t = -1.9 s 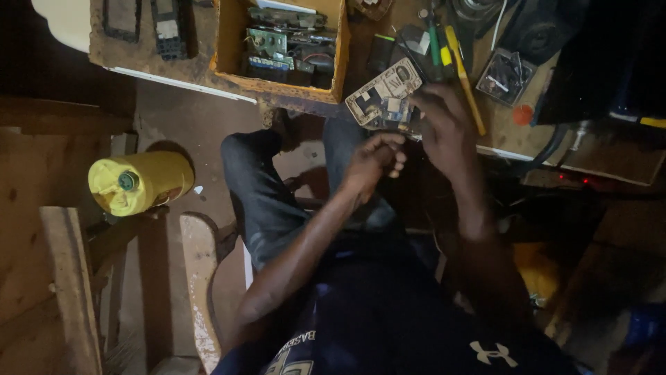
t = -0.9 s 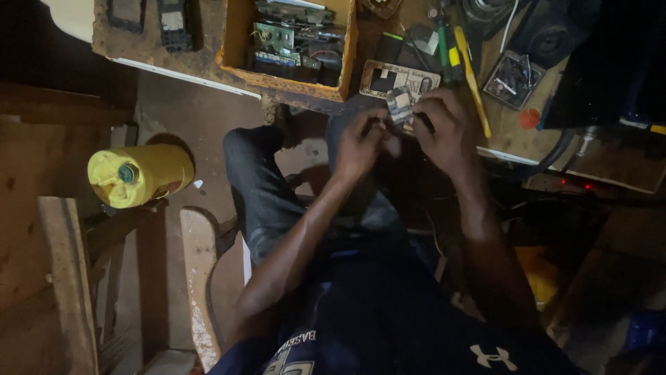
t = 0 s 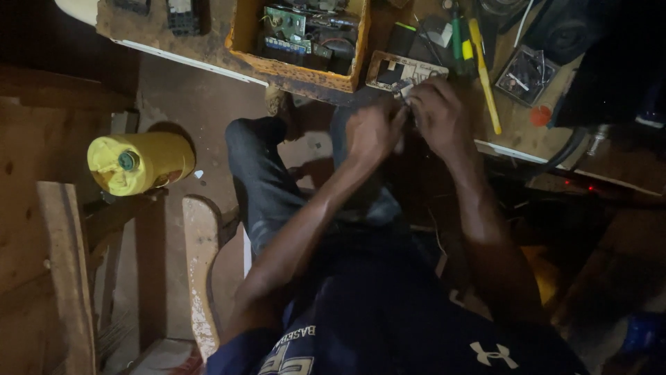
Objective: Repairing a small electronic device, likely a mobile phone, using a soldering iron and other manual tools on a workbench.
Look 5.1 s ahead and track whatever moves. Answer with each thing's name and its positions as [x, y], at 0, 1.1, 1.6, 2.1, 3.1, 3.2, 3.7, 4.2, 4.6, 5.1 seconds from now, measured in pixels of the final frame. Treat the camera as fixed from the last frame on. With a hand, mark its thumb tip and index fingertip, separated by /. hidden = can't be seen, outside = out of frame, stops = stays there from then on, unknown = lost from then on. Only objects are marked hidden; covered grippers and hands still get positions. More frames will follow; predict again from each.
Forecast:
black-handled soldering iron: hidden hidden hidden [495, 179] hidden hidden hidden [492, 182] [476, 119] hidden
left hand: [407, 113]/[399, 111] [406, 111]/[410, 112] [405, 104]/[409, 104] [398, 106]/[402, 103] [402, 103]/[406, 105] [401, 104]/[406, 103] [401, 105]/[407, 107] [396, 108]/[399, 106] [393, 104]/[395, 101] [432, 109]/[430, 112]
right hand: [408, 95]/[410, 93] outside outside [525, 204]/[514, 184] [638, 186]/outside [651, 173]/outside outside [488, 194]/[498, 171] [468, 117]/[476, 111] [483, 123]/[490, 126]

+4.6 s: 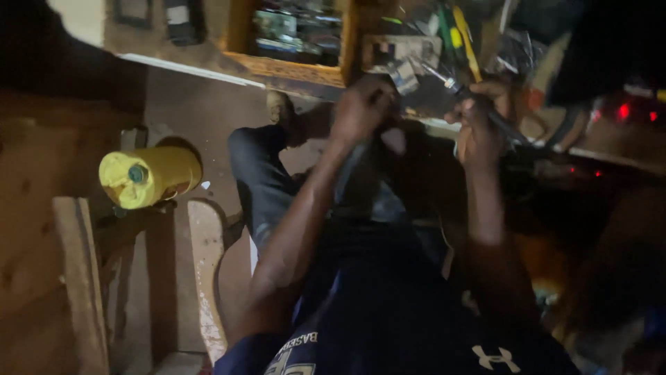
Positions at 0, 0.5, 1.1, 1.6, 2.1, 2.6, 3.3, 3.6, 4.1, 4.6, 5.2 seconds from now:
black-handled soldering iron: [473, 100] hidden hidden [456, 80] [440, 86] [455, 101] [469, 96] [476, 80] [492, 47] [503, 85] [491, 103]
left hand: [389, 93]/[392, 89] [430, 98]/[429, 102] [401, 67]/[403, 71] [394, 83]/[396, 87] [391, 86]/[394, 91] [393, 89]/[395, 93] [397, 104]/[396, 102] [406, 90]/[399, 89] [366, 76]/[367, 78] [396, 85]/[400, 85] [392, 107]/[394, 102]
right hand: [465, 98]/[474, 93] [483, 108]/[491, 111] [433, 80]/[439, 83] [440, 76]/[450, 69] [431, 82]/[444, 76] [438, 91]/[450, 81] [450, 87]/[457, 85] [468, 81]/[489, 66] [477, 48]/[490, 46] [493, 75]/[494, 73] [482, 95]/[481, 96]

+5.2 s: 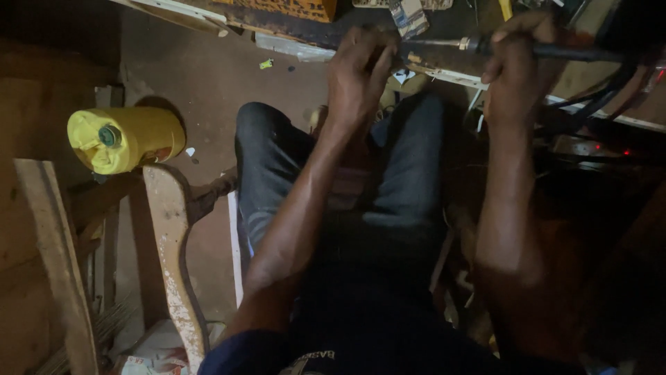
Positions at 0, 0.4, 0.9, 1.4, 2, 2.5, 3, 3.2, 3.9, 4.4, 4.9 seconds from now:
left hand: [390, 51]/[393, 45] [388, 51]/[389, 43] [387, 52]/[390, 44] [388, 52]/[392, 45] [389, 51]/[391, 43] [388, 50]/[392, 41] [388, 50]/[391, 42] [387, 50]/[389, 41] [387, 57]/[388, 56] [356, 75]/[352, 56] [348, 83]/[342, 71]
right hand: [505, 38]/[504, 39] [497, 40]/[497, 40] [498, 45]/[499, 42] [495, 44]/[492, 46] [493, 44]/[493, 42] [495, 42]/[493, 41] [503, 44]/[503, 42] [504, 42]/[504, 40] [508, 35]/[507, 37] [507, 38]/[509, 38] [503, 39]/[505, 41]

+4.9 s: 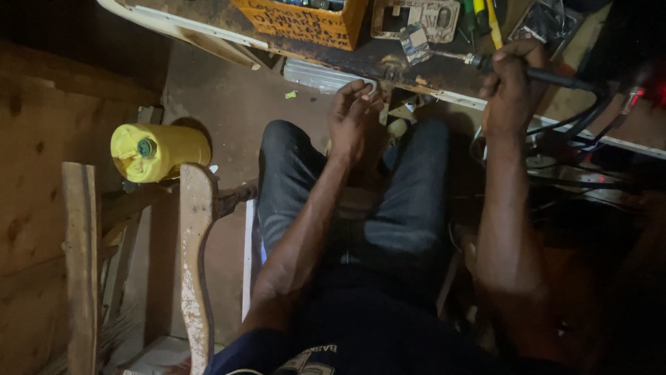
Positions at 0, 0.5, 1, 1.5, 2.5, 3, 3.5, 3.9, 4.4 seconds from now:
black-handled soldering iron: [512, 69] [515, 68] [514, 67] [515, 69] [512, 68] [496, 58] [502, 67] stops
orange cardboard box of circuit boards: [302, 20] [302, 20] [294, 17] [213, 8] outside stops
left hand: [367, 96]/[362, 86] [292, 41]/[257, 16] [290, 24]/[279, 20] outside outside [367, 44]/[366, 40] [340, 3]/[346, 8] outside outside/[331, 21]
right hand: [501, 59]/[502, 60] [504, 57]/[505, 60] [504, 56]/[504, 58] [502, 58]/[502, 60] [497, 60]/[502, 59] [477, 62]/[497, 49] [486, 61]/[501, 53] [488, 58]/[499, 53] [489, 56]/[498, 51]

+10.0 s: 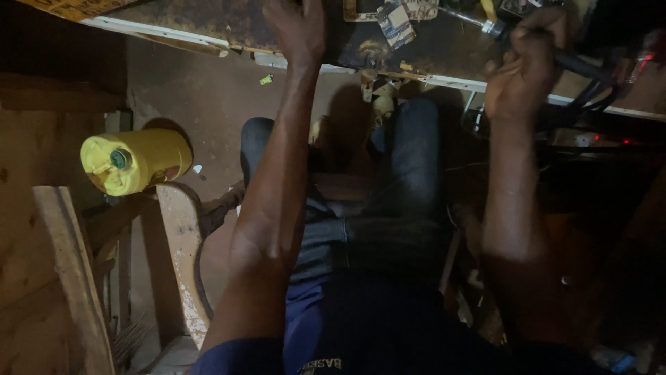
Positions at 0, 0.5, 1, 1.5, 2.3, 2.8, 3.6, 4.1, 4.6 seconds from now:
black-handled soldering iron: [528, 44] [524, 43] [510, 55] [502, 55] [500, 54] [492, 55] [487, 61] stops
left hand: outside outside/[303, 18] unknown
right hand: [519, 37]/[528, 35] [515, 35]/[522, 34] [499, 51]/[508, 47] [488, 48]/[492, 46] [485, 48]/[488, 43] [472, 49]/[479, 44] [463, 59]/[474, 52] [461, 59]/[472, 53] [458, 59]/[469, 56]

